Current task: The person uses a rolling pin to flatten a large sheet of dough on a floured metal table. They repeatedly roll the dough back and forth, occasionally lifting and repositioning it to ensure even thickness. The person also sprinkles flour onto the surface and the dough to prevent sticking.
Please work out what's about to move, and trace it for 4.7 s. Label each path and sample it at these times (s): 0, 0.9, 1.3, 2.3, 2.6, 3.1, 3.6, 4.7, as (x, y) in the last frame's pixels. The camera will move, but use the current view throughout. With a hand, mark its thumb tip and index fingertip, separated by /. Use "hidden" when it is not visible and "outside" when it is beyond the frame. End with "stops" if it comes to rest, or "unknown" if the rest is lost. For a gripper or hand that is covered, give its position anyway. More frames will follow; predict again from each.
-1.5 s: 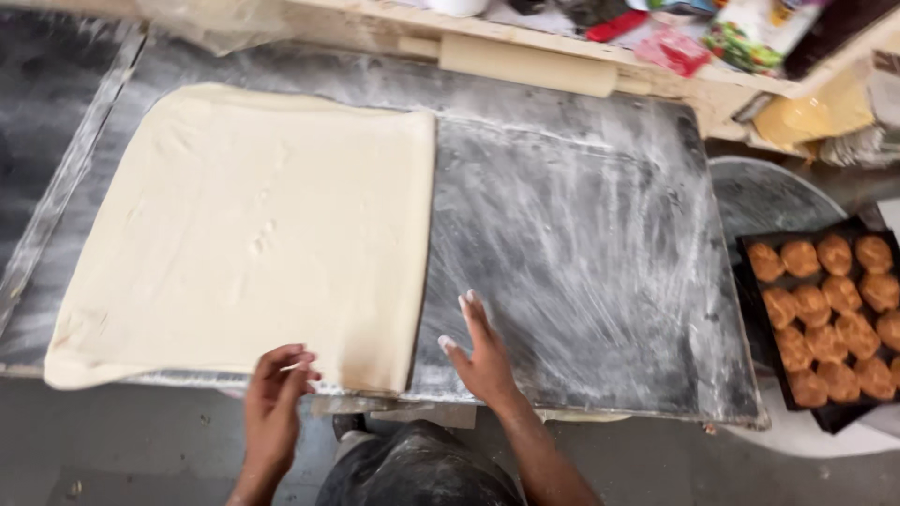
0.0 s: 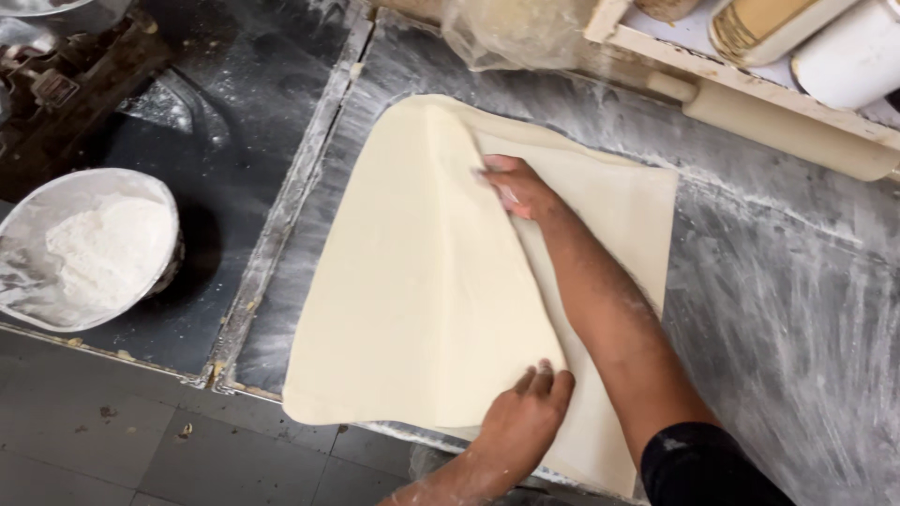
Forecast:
large sheet of dough: (464, 288) (714, 394) (751, 394) (576, 295) (595, 295) (687, 348) (851, 410) (736, 408)
left hand: (542, 400)/(555, 376) outside (849, 505)/(813, 438) (314, 372)/(280, 364) (419, 353)/(429, 318) (698, 485)/(726, 462) outside outside
right hand: (480, 173)/(477, 164) outside (885, 486)/outside (503, 358)/(505, 321) (428, 167)/(414, 176) (658, 246)/(652, 218) outside (358, 463)/(348, 437)

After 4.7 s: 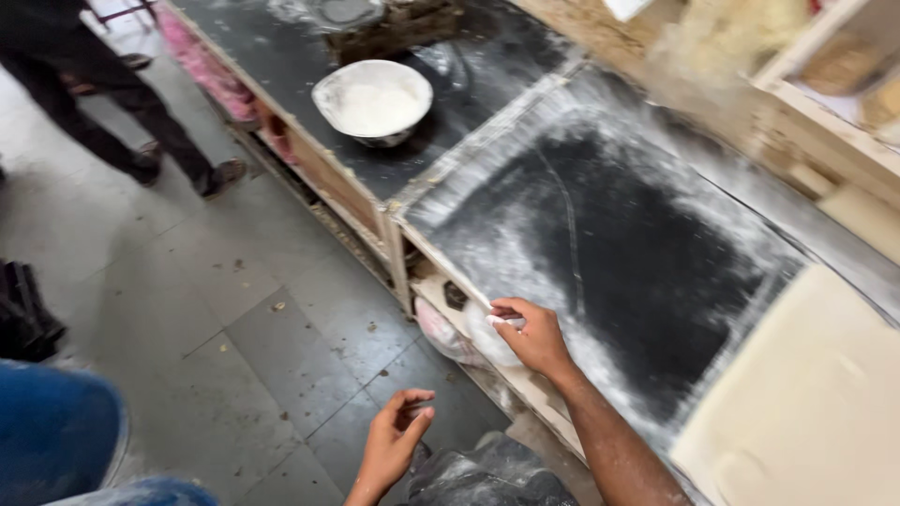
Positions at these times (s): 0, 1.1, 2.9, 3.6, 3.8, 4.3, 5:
large sheet of dough: (809, 408) (809, 408) (809, 408) (809, 408) (809, 408) (809, 408) outside
left hand: (426, 413)/(426, 396) (328, 184)/(333, 180) (405, 33)/(405, 30) (499, 42)/(502, 42) (514, 104)/(523, 99) (629, 462)/(631, 472) outside
right hand: (494, 320)/(494, 302) (384, 114)/(395, 106) (658, 451)/(671, 446) (777, 469)/(821, 485) (575, 324)/(605, 319) (796, 503)/(807, 496) (888, 443)/outside

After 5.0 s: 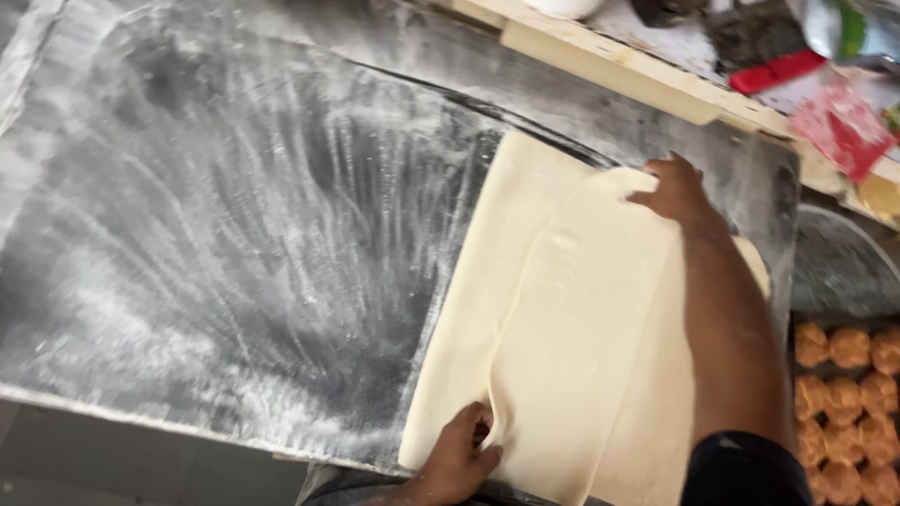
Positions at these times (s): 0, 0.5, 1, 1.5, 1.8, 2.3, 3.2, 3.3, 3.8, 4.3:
large sheet of dough: (584, 330) (499, 291) (185, 188) (224, 171) (283, 226) (353, 255) (334, 278) (342, 265) (338, 266) (413, 248)
left hand: (501, 452)/(492, 430) (434, 413)/(418, 400) outside (71, 230)/(27, 173) (64, 231)/(44, 173) (163, 271)/(138, 215) (275, 297)/(240, 236) (271, 296)/(234, 236) (273, 289)/(231, 236) (467, 311)/(442, 256)
right hand: (626, 203)/(645, 172) (555, 172)/(557, 165) outside (213, 245)/(219, 190) (267, 276)/(294, 230) (421, 351)/(466, 321) (357, 307)/(394, 247) (338, 295)/(372, 236) (315, 266)/(333, 217) (639, 159)/(655, 137)

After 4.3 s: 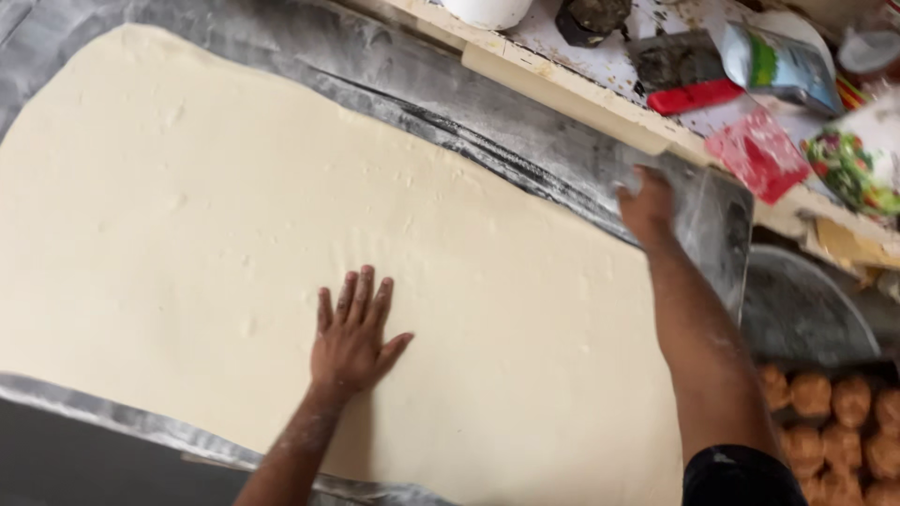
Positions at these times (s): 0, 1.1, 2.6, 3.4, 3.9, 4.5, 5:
large sheet of dough: (352, 267) (359, 229) stops
cream-colored rolling pin: (565, 101) (491, 226) (115, 90) (368, 202) (351, 270) (86, 164) (169, 207)
left hand: (411, 335)/(386, 277) (302, 334)/(300, 280) outside (263, 378)/(249, 358) (277, 444)/(248, 444) outside (28, 384)/outside
right hand: (615, 187)/(631, 166) (614, 238)/(617, 214) outside (434, 92)/(416, 77) (397, 137)/(384, 138) (135, 24)/(111, 5) (223, 75)/(203, 63)

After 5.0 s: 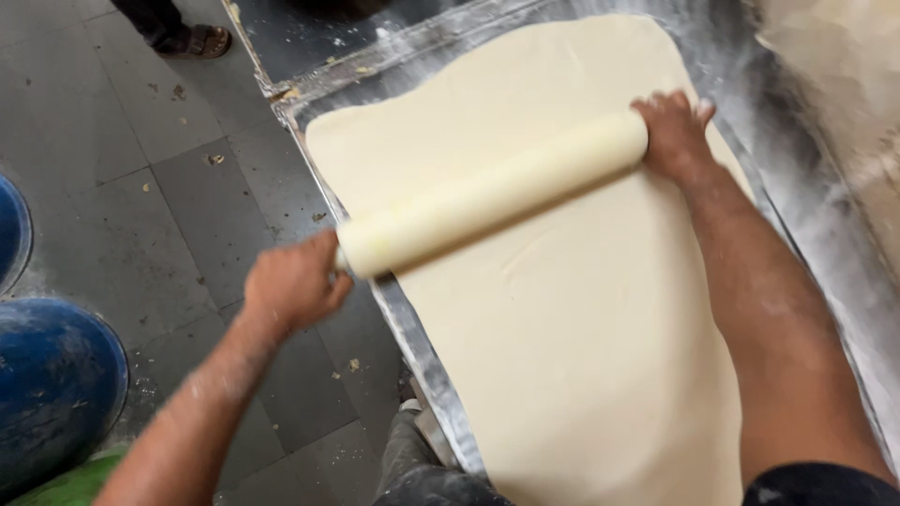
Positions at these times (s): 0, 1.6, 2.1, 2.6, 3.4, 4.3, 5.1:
cream-colored rolling pin: (495, 194) (680, 496) (604, 94) (553, 50) outside outside (723, 422)
left hand: (343, 273)/(329, 250) outside (442, 144)/(424, 130) (397, 144)/(381, 107) outside outside (529, 488)/(526, 469)
right hand: (637, 141)/(633, 120) (834, 463)/(825, 444) (748, 76)/(758, 51) (707, 44)/(708, 40) outside outside outside/(897, 342)

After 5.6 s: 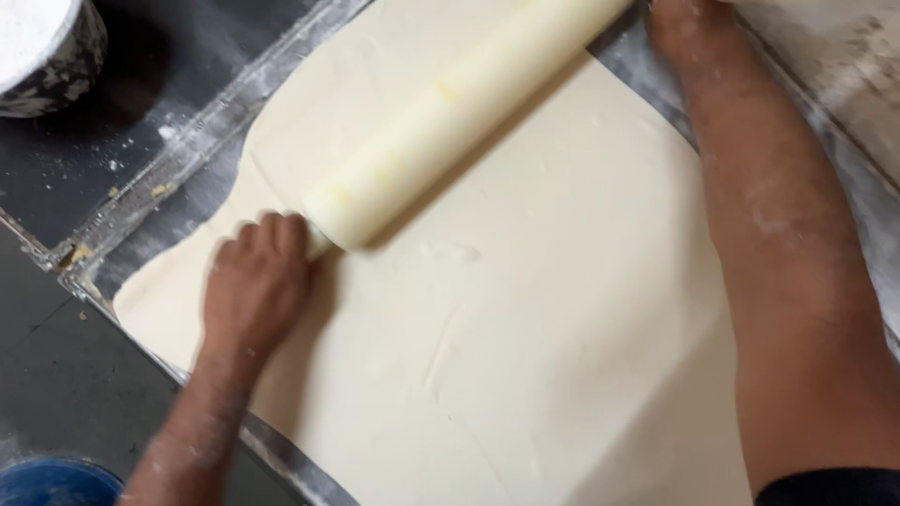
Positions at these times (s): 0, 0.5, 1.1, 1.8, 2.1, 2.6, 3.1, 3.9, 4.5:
cream-colored rolling pin: (471, 105) (425, 182) outside outside outside outside (415, 254) (280, 127) (562, 464)
left hand: (315, 254)/(293, 237) (295, 324)/(255, 310) outside outside outside outside (225, 457)/(201, 459) (91, 314)/(49, 293) outside

